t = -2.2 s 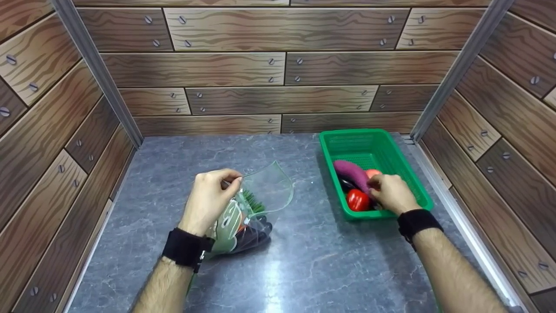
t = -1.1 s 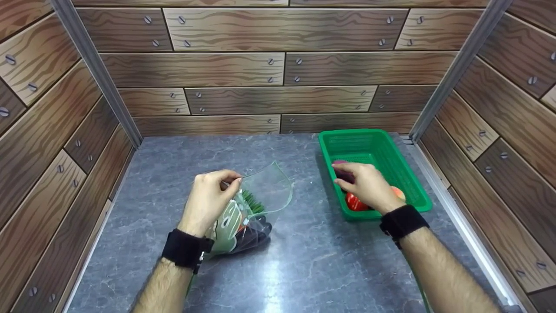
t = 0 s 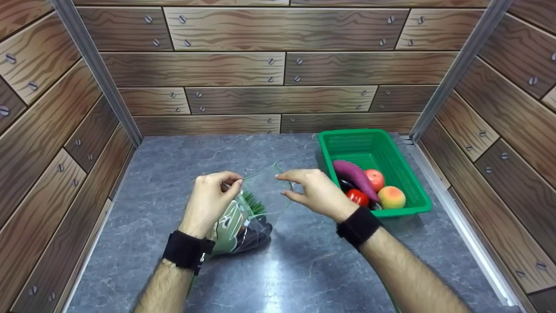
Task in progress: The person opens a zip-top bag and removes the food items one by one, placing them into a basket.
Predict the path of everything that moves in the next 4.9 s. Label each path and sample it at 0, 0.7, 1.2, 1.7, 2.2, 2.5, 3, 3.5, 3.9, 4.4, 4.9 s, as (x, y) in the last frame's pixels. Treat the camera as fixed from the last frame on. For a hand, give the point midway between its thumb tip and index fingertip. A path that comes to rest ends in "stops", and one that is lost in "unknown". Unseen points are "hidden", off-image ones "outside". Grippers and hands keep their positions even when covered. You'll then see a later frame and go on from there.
orange carrot with green top: hidden hidden hidden hidden hidden hidden (249, 212) (254, 203) (260, 196) (269, 186) (277, 179)
right hand: (286, 188) (267, 200) (263, 206) (268, 217) (270, 217) (272, 214) (276, 209) (282, 197) (290, 190) (300, 183) (310, 176)

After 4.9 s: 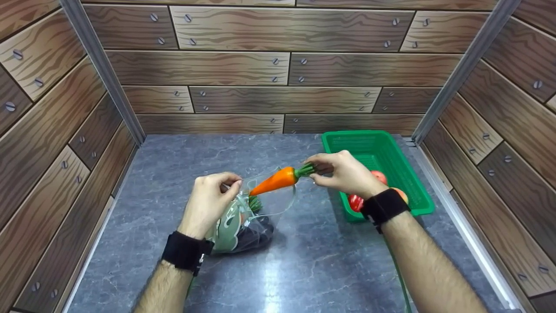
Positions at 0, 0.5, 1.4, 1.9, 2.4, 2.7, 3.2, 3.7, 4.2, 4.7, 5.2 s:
orange carrot with green top: (281, 179) (293, 172) (321, 157) (340, 145) (357, 142) (367, 144) (378, 152) (382, 162) (381, 165) (383, 166) (389, 160)
right hand: (314, 176) (328, 171) (358, 159) (375, 153) (388, 151) (396, 153) (403, 161) (403, 168) (402, 171) (407, 171) (412, 166)

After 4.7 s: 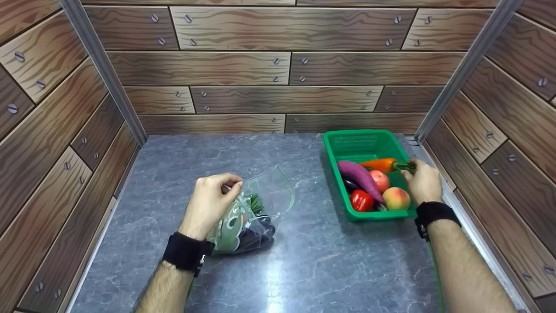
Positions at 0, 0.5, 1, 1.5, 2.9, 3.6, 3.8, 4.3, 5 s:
right hand: (410, 170) (415, 165) (410, 173) (398, 164) (332, 165) (302, 183) (294, 188) (280, 199) (271, 212)

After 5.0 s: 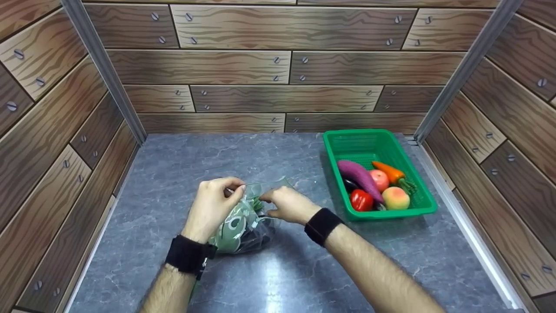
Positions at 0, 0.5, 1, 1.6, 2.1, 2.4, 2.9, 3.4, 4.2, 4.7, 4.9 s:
slender dark purple eggplant: hidden hidden hidden (255, 221) (260, 212) (265, 205) (275, 195) (292, 182) (322, 164) (349, 151) (361, 150)
right hand: (271, 211) (269, 220) (272, 224) (272, 220) (280, 210) (289, 202) (300, 192) (318, 182) (349, 167) (371, 159) (382, 159)

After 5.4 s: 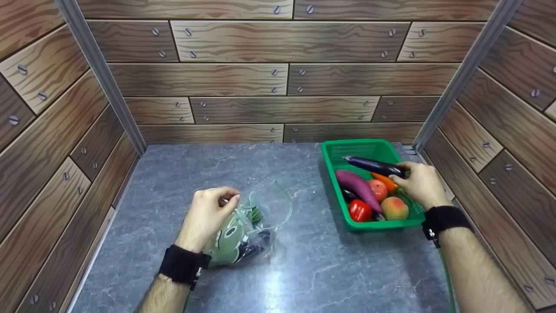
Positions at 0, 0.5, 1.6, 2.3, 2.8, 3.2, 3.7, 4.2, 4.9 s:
right hand: (396, 175) (401, 184) (400, 185) (387, 180) (362, 179) (338, 184) (304, 194) (282, 205) (267, 216)

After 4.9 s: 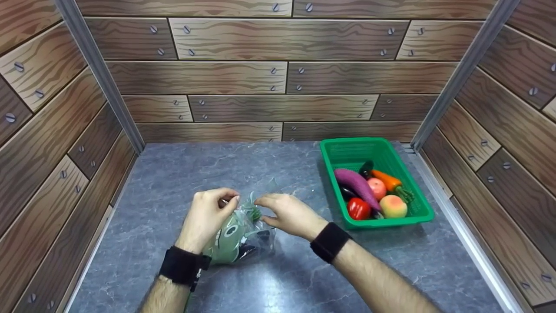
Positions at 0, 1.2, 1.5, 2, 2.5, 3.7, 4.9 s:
slender dark purple eggplant: (250, 247) (250, 247) (246, 250) (246, 248) (247, 241) (266, 208) (291, 188)
right hand: (266, 214) (270, 233) (271, 239) (271, 237) (271, 233) (292, 204) (319, 187)

